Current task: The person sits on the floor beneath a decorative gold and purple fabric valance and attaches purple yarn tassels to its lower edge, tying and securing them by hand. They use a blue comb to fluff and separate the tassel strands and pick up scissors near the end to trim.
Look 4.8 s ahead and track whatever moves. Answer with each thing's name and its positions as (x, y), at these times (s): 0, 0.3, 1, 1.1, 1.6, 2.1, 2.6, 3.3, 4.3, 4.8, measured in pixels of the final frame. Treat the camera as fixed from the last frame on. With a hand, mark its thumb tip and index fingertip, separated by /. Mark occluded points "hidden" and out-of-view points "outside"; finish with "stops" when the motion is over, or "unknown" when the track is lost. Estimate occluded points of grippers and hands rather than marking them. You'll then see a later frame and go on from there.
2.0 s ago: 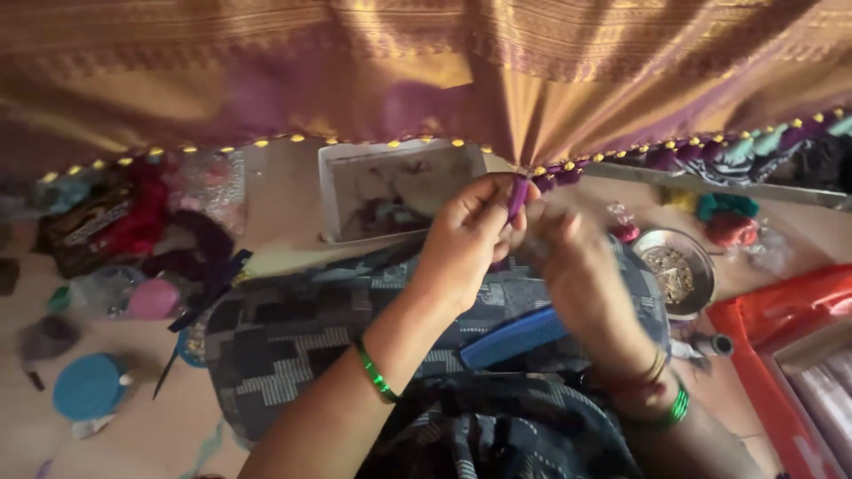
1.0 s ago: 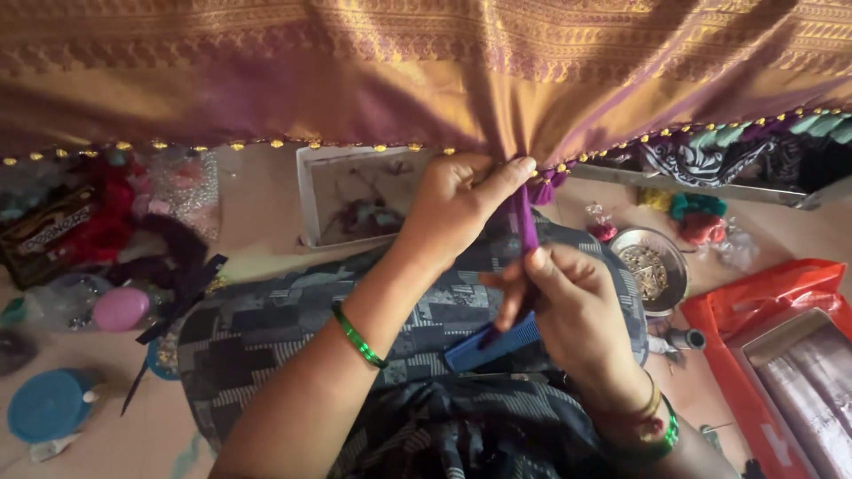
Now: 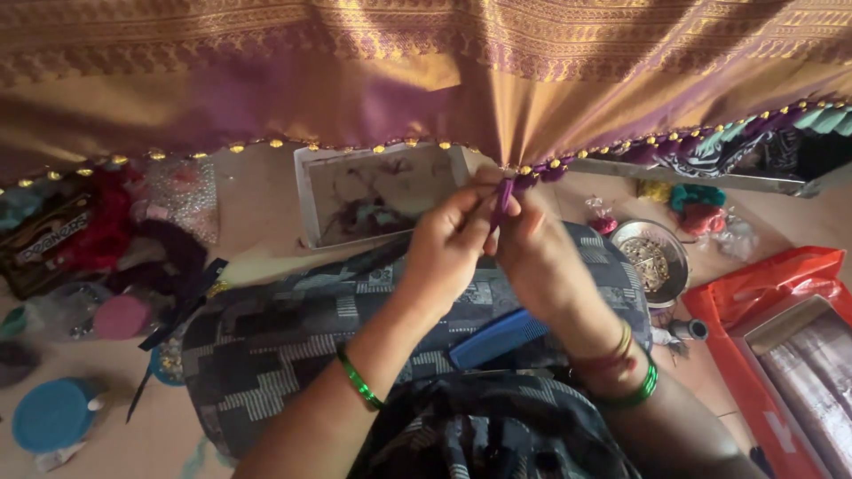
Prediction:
blue comb: (503, 337) (503, 337) (503, 337) (503, 337) (503, 337) (503, 337) (503, 337) (512, 331) (600, 205) (582, 252)
purple yarn tassel bundle: (503, 204) (484, 231) (530, 227) (531, 231) (512, 236) (509, 214) (522, 222) (496, 223) (487, 251) (489, 227)
left hand: (498, 207)/(515, 210) (461, 220)/(462, 207) (530, 176)/(533, 196) (531, 179)/(535, 196) (512, 200)/(533, 187) (495, 189)/(503, 181) (525, 188)/(532, 187) (514, 174)/(532, 185) (502, 179)/(514, 192) (502, 185)/(515, 199)
right hand: (526, 217)/(476, 207) (529, 184)/(511, 196) (539, 252)/(512, 266) (539, 259)/(514, 275) (492, 280)/(475, 296) (527, 170)/(510, 177) (529, 244)/(524, 225) (537, 328)/(510, 296) (598, 230)/(584, 218) (584, 237)/(558, 252)

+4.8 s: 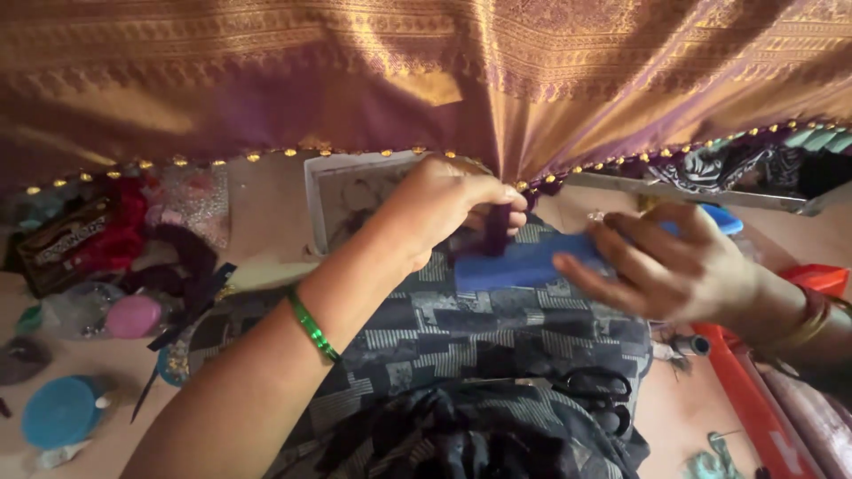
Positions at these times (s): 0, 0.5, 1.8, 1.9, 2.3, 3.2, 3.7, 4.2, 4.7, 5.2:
blue comb: (586, 253) (602, 244) (588, 277) (565, 300) (496, 323) stops
purple yarn tassel bundle: (494, 229) (494, 236) (491, 245) (488, 241) (509, 228) (514, 252) (518, 256) (539, 280) (511, 284) (508, 270)
left hand: (507, 187)/(520, 202) (505, 191)/(519, 204) (509, 187)/(522, 198) (510, 196)/(526, 207) (503, 241)/(520, 245) (512, 243)/(521, 233) (522, 214)/(524, 234) (511, 235)/(525, 213) (503, 228)/(514, 210) (513, 235)/(529, 224)
right hand: (587, 240)/(561, 254) (582, 233)/(572, 239) (586, 284)/(558, 294) (571, 328)/(536, 317) (538, 216)/(506, 208) (532, 223)/(511, 222) (530, 273)/(508, 271) (562, 313)/(544, 337) (515, 326)/(507, 355) (499, 306)/(486, 328)

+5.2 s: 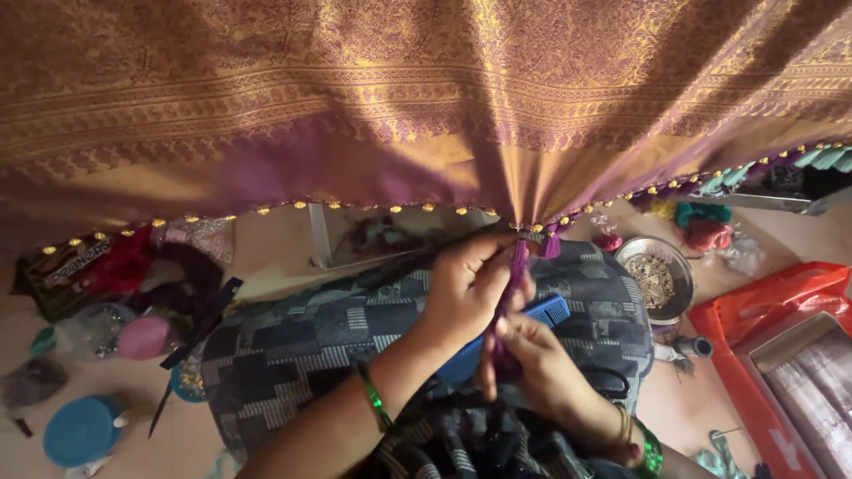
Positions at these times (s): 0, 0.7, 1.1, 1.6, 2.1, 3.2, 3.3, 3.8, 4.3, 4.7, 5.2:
blue comb: (532, 319) (532, 319) (532, 319) (532, 319) (496, 358) (586, 281) (578, 323) (495, 329) stops
purple yarn tassel bundle: (511, 290) (509, 289) (513, 253) (513, 263) (505, 266) (502, 267) (493, 285) (510, 270) (521, 261) (528, 231) (519, 251)
left hand: (516, 257)/(531, 246) (510, 236)/(513, 231) (511, 259)/(506, 247) (525, 229)/(532, 238) (525, 223)/(535, 236) (518, 231)/(525, 242) (520, 235)/(526, 250) (512, 277)/(514, 279) (538, 231)/(543, 231) (521, 223)/(522, 217) (525, 213)/(525, 210)
right hand: (504, 325)/(492, 347) (516, 255)/(510, 251) (530, 239)/(514, 229) (519, 280)/(518, 279) (510, 367)/(483, 340) (580, 303)/(552, 292) (561, 349)/(538, 331) (534, 232)/(495, 238) (536, 259)/(525, 267) outside outside

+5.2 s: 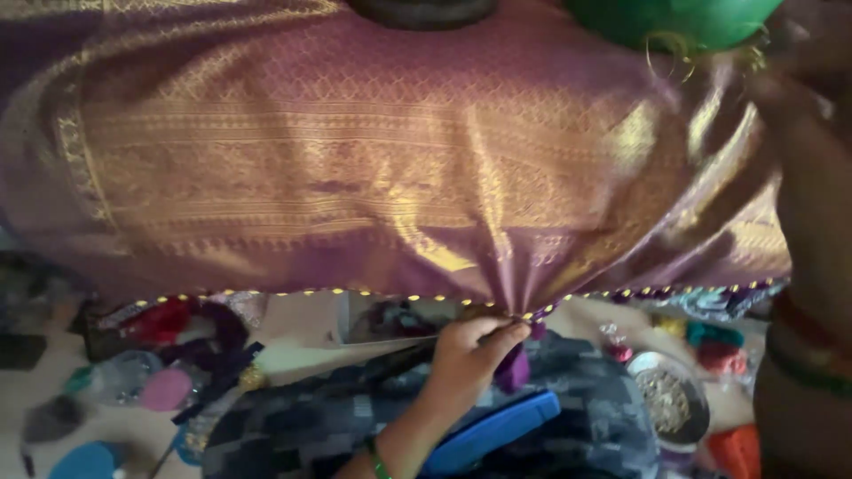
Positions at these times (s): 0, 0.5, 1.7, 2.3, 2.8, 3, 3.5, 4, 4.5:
purple yarn tassel bundle: (514, 366) (506, 349) (500, 367) (489, 357) (480, 383) (484, 377) (494, 361) (503, 346) (454, 357)
gold tying thread: (756, 60) (645, 325) (524, 361) (520, 352) (516, 344) (506, 338) (513, 338) stops
left hand: (521, 331)/(522, 325) (525, 335)/(527, 327) (506, 344)/(519, 344) (496, 339)/(510, 345) (518, 366)/(520, 363) (505, 354)/(512, 350) (475, 345)/(479, 327) (499, 350)/(509, 337) (481, 346)/(476, 341)
right hand: (744, 117)/(738, 104) (622, 326)/(637, 331) (513, 399)/(531, 364) (502, 397)/(514, 364) (552, 346)/(538, 340) (523, 339)/(502, 327) (493, 310)/(482, 304) (542, 356)/(537, 340) (493, 322)/(469, 316)

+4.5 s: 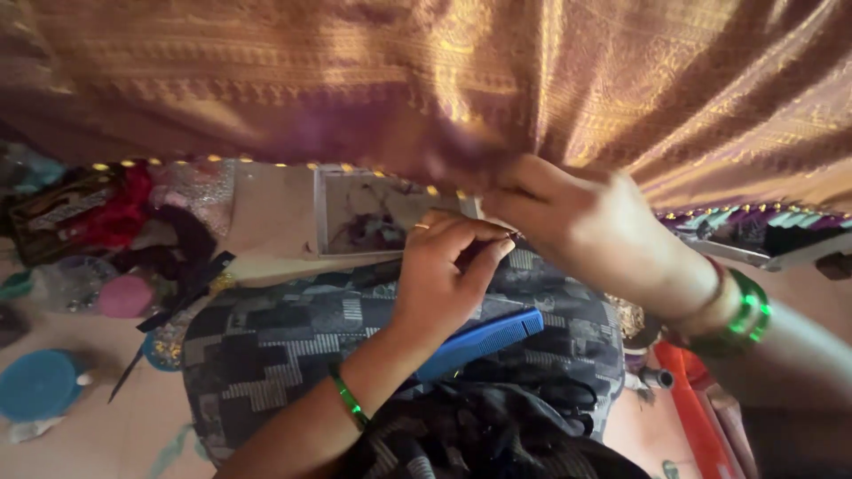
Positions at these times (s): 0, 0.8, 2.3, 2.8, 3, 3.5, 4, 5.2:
purple yarn tassel bundle: (477, 253) (506, 252) (510, 258) (508, 256) (506, 254) (513, 257) (511, 259) (516, 275)
gold tying thread: (539, 242) (535, 240) (523, 232) (531, 235) (541, 245) (539, 237) (531, 244) (529, 238)
left hand: (506, 243)/(502, 237) (517, 248)/(512, 235) (517, 243)/(505, 236) (535, 256)/(528, 247) (537, 261)/(533, 248) (534, 264)/(532, 259) (530, 270)/(526, 262) (519, 247)/(518, 236)
right hand: (524, 216)/(499, 208) (568, 275)/(546, 261) (536, 243)/(532, 239) (542, 242)/(548, 236) (558, 265)/(557, 251) (557, 256)/(562, 236) (549, 260)/(551, 239) (551, 254)/(549, 241)

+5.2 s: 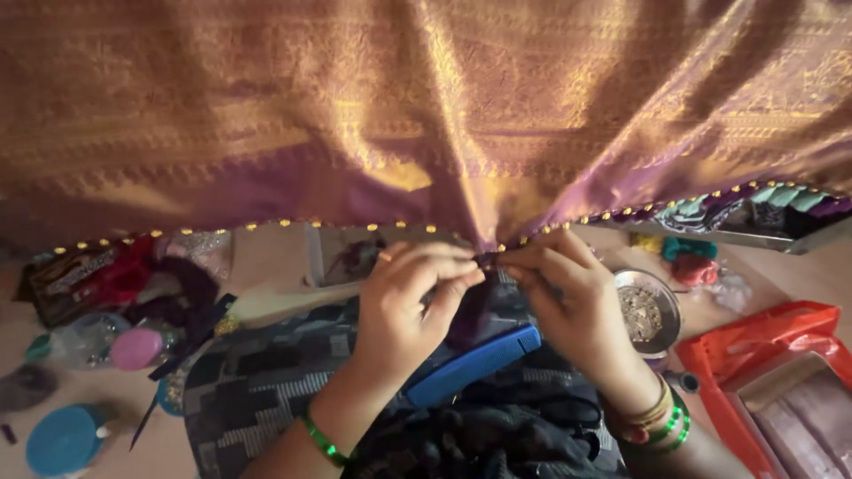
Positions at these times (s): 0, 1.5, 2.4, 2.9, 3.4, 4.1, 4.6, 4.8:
black-handled scissors: (566, 410) hidden hidden hidden (610, 428) (596, 311) (574, 260) (562, 243)
purple yarn tassel bundle: (474, 303) (494, 269) (493, 290) (493, 290) (459, 241) (444, 251) (469, 262) (464, 265)
gold tying thread: (487, 261) (492, 244) (502, 253) (473, 251) (477, 235) hidden hidden hidden
left hand: (476, 273)/(470, 263) (484, 264)/(477, 254) (475, 240)/(472, 244) (470, 261)/(466, 257) (478, 240)/(464, 235) (447, 205)/(434, 193) (473, 239)/(482, 236) (471, 237)/(478, 236)
right hand: (516, 272)/(510, 259) (510, 264)/(493, 241) (533, 249)/(544, 248) (523, 386)/(515, 376) outside/(648, 451) (637, 361)/(631, 352) (610, 330)/(635, 293) (594, 302)/(614, 270)

